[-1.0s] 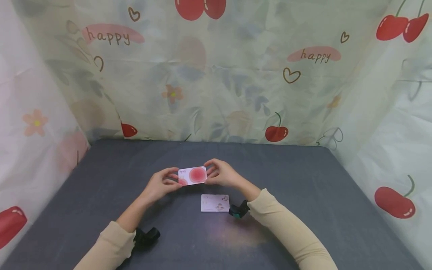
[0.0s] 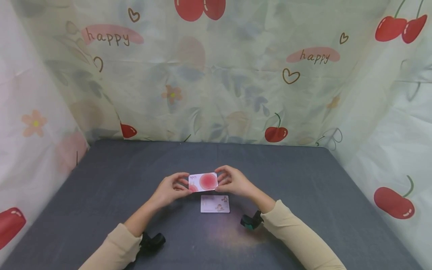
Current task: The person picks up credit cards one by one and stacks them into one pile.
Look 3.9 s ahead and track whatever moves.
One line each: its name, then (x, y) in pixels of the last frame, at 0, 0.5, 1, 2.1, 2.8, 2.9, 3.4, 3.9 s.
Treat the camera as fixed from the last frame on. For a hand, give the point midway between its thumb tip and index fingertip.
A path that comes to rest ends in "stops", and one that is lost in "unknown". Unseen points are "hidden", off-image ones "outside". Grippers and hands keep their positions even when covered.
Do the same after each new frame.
white credit card with red circle: (203, 182) (209, 187) (211, 192) (214, 200) (215, 202) (215, 202) (215, 203) hidden
left hand: (191, 181) (196, 186) (199, 191) (203, 197) (204, 199) stops
right hand: (215, 179) (220, 184) (224, 190) (226, 197) (227, 200) stops

